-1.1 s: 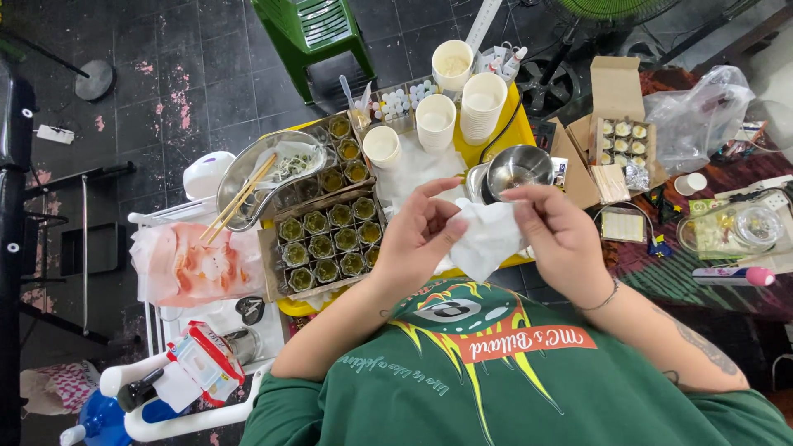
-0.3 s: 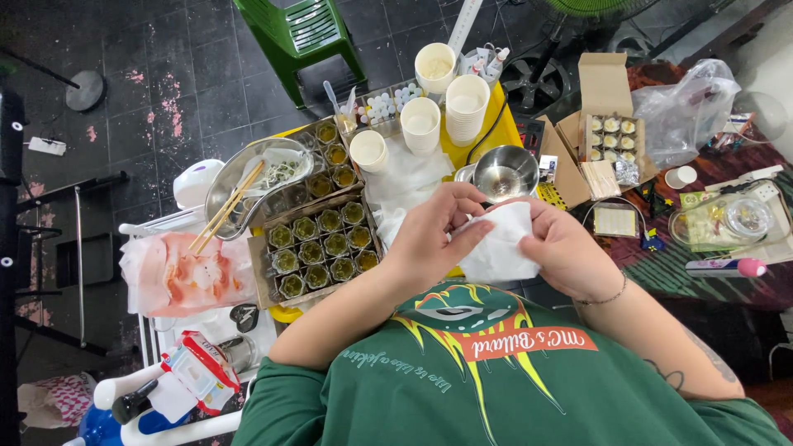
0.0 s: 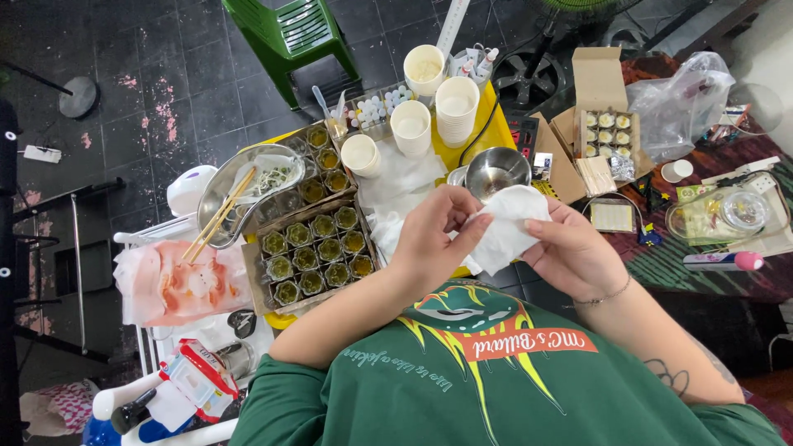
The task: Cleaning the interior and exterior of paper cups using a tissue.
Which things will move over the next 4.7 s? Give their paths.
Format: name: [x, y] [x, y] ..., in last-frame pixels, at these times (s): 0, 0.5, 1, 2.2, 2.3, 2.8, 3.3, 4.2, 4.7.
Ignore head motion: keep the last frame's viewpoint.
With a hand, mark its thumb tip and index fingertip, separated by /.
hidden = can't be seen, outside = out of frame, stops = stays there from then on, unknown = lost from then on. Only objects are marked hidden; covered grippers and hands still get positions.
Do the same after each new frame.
white tissue: [506, 228] [555, 238] [532, 278] hidden hidden hidden hidden [516, 268] [531, 167]
white paper cup: [361, 155] [361, 155] [361, 155] [360, 176] [385, 185] [420, 184] [417, 181] [384, 182] [417, 228]
white spray bottle: hidden [449, 236] [449, 236] [442, 230] [442, 229] [442, 233] [444, 230] [439, 221] [439, 221]
left hand: [488, 226]/[474, 212] [425, 137]/[422, 123] [407, 138]/[418, 129] [385, 181]/[343, 151] [402, 195]/[371, 156] [425, 197]/[426, 165] [420, 193]/[420, 159] [404, 195]/[371, 156] [442, 260]/[405, 188]
right hand: [530, 222]/[507, 200] [553, 223]/[547, 213] [519, 240]/[508, 256] [425, 260]/[428, 206] [426, 260]/[428, 207] [423, 259]/[427, 215] [426, 259]/[436, 228] [483, 257]/[475, 196] [540, 149]/[525, 132]

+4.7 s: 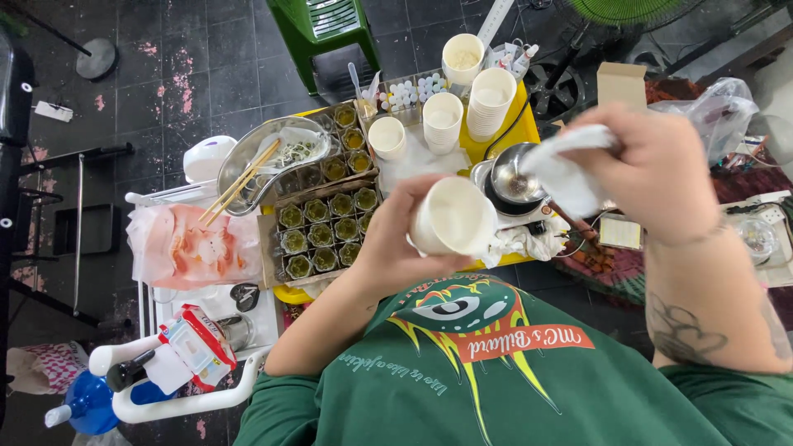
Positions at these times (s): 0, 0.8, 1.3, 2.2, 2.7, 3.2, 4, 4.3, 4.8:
white tissue: [567, 171] [460, 202] [437, 269] [454, 234] hidden hidden hidden [422, 265] [437, 258]
white paper cup: [452, 218] [405, 226] [407, 240] [427, 247] [413, 241] [400, 217] [407, 233] [418, 268] [421, 272]
left hand: [467, 255]/[439, 178] [378, 221]/[415, 197] [405, 268]/[396, 217] [387, 218]/[423, 211] [412, 279]/[397, 210] [382, 254]/[361, 192] [408, 268]/[387, 210] [407, 221]/[459, 251] [400, 253]/[448, 210]
right hand: [579, 153]/[566, 134] [448, 263]/[419, 248] [448, 308]/[414, 260] [451, 268]/[428, 268] [443, 281]/[427, 257] [430, 250]/[407, 240] [430, 274]/[414, 248] [444, 306]/[417, 297] [468, 301]/[441, 293]

